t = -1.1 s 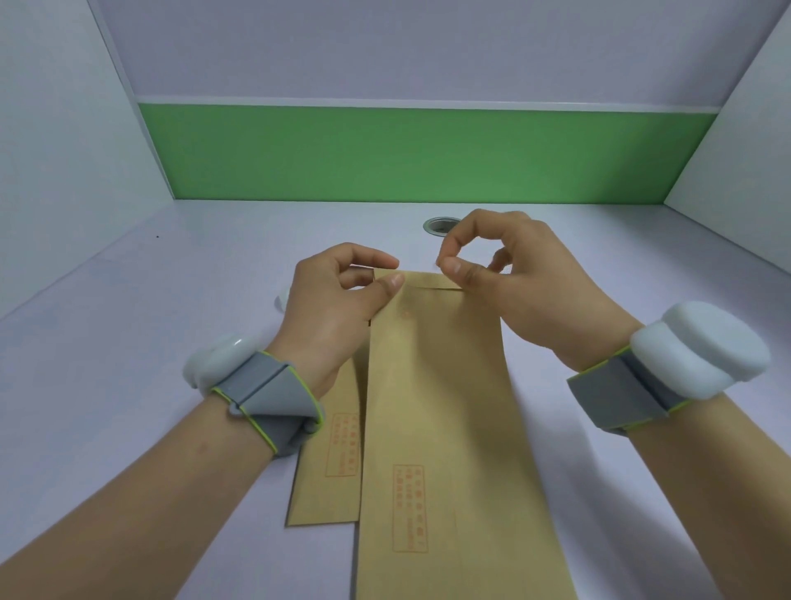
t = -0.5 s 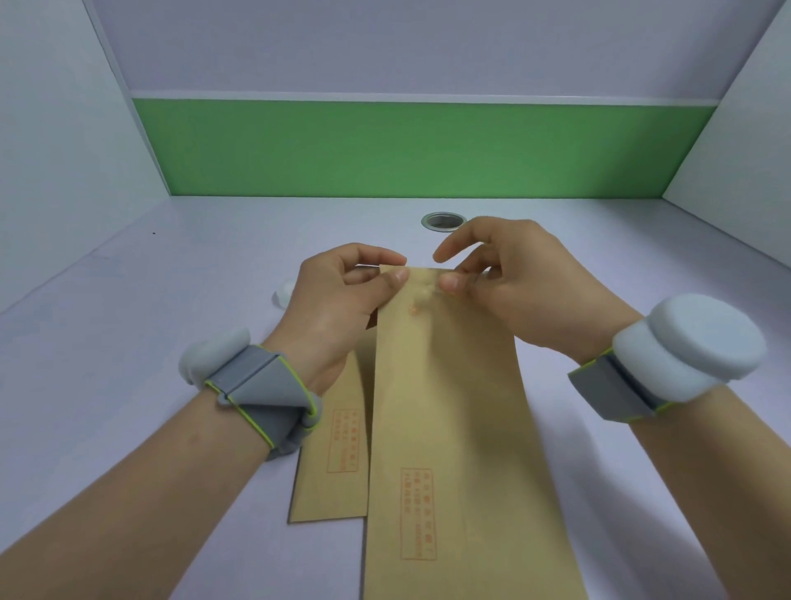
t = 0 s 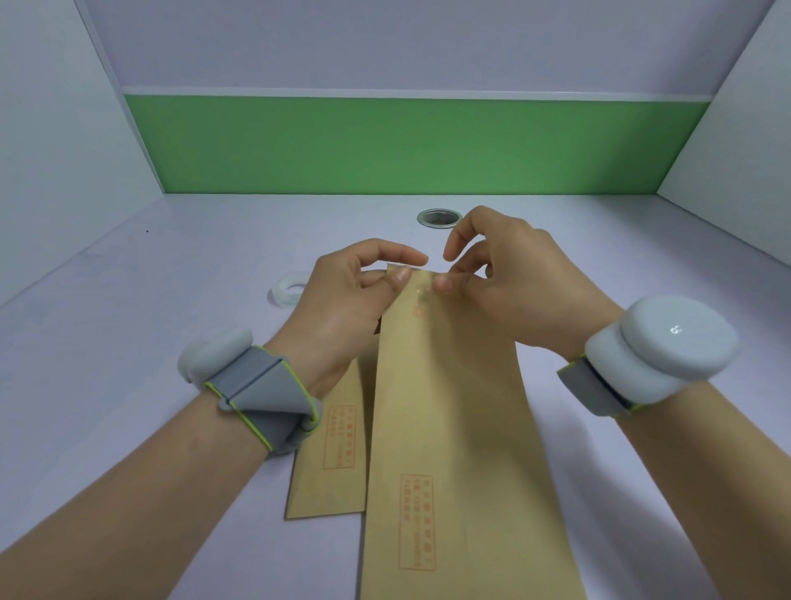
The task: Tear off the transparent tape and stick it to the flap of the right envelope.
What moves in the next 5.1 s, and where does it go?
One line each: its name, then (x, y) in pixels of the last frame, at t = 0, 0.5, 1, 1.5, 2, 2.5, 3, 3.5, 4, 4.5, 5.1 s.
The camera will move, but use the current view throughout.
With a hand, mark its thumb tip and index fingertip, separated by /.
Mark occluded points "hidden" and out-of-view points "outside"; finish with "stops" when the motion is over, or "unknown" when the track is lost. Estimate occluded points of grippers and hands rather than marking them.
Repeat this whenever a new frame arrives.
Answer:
brown paper envelope: (454, 433) (460, 436) (455, 438) (463, 442) (476, 438) (453, 433) (450, 433) (435, 429) (418, 423) stops
left hand: (408, 270)/(428, 265) (411, 273)/(435, 270) (412, 275)/(437, 274) (411, 273)/(441, 276) (430, 285)/(439, 271) (414, 279)/(430, 264) (409, 275)/(426, 264) (399, 273)/(415, 261) (399, 265)/(412, 249) (401, 263)/(409, 244) (397, 270)/(407, 248)
right hand: (434, 275)/(445, 256) (430, 277)/(446, 261) (424, 278)/(439, 261) (428, 279)/(444, 263) (425, 275)/(445, 262) (435, 282)/(446, 275) (439, 281)/(437, 284) (446, 280)/(452, 274) (448, 278)/(476, 251) (446, 282)/(469, 256) (446, 277)/(465, 251)

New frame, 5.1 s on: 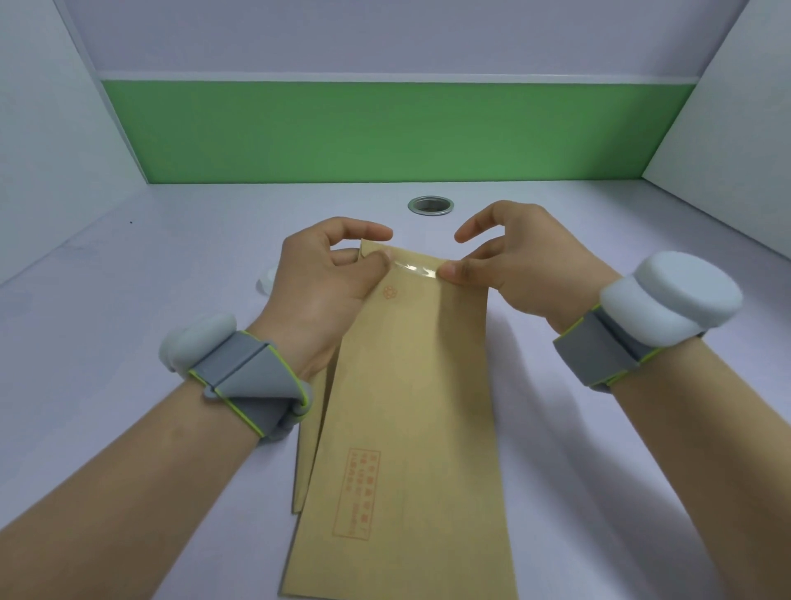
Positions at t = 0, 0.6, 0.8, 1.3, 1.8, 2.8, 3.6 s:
brown paper envelope: (410, 411) (395, 416) (399, 414) (419, 410) (457, 409) (518, 379) (519, 377)
brown paper envelope: (318, 396) (318, 396) (318, 396) (318, 396) (318, 396) (366, 379) (369, 378)
left hand: (386, 256)/(396, 233) (415, 267)/(397, 254) (406, 259)/(399, 256) (389, 259)/(398, 259) (386, 265)/(416, 254) (413, 325)/(400, 287) (413, 310)/(401, 271)
right hand: (436, 263)/(455, 236) (421, 259)/(438, 237) (424, 257)/(444, 236) (447, 260)/(454, 238) (465, 265)/(470, 249) (439, 301)/(428, 273) (448, 284)/(439, 255)

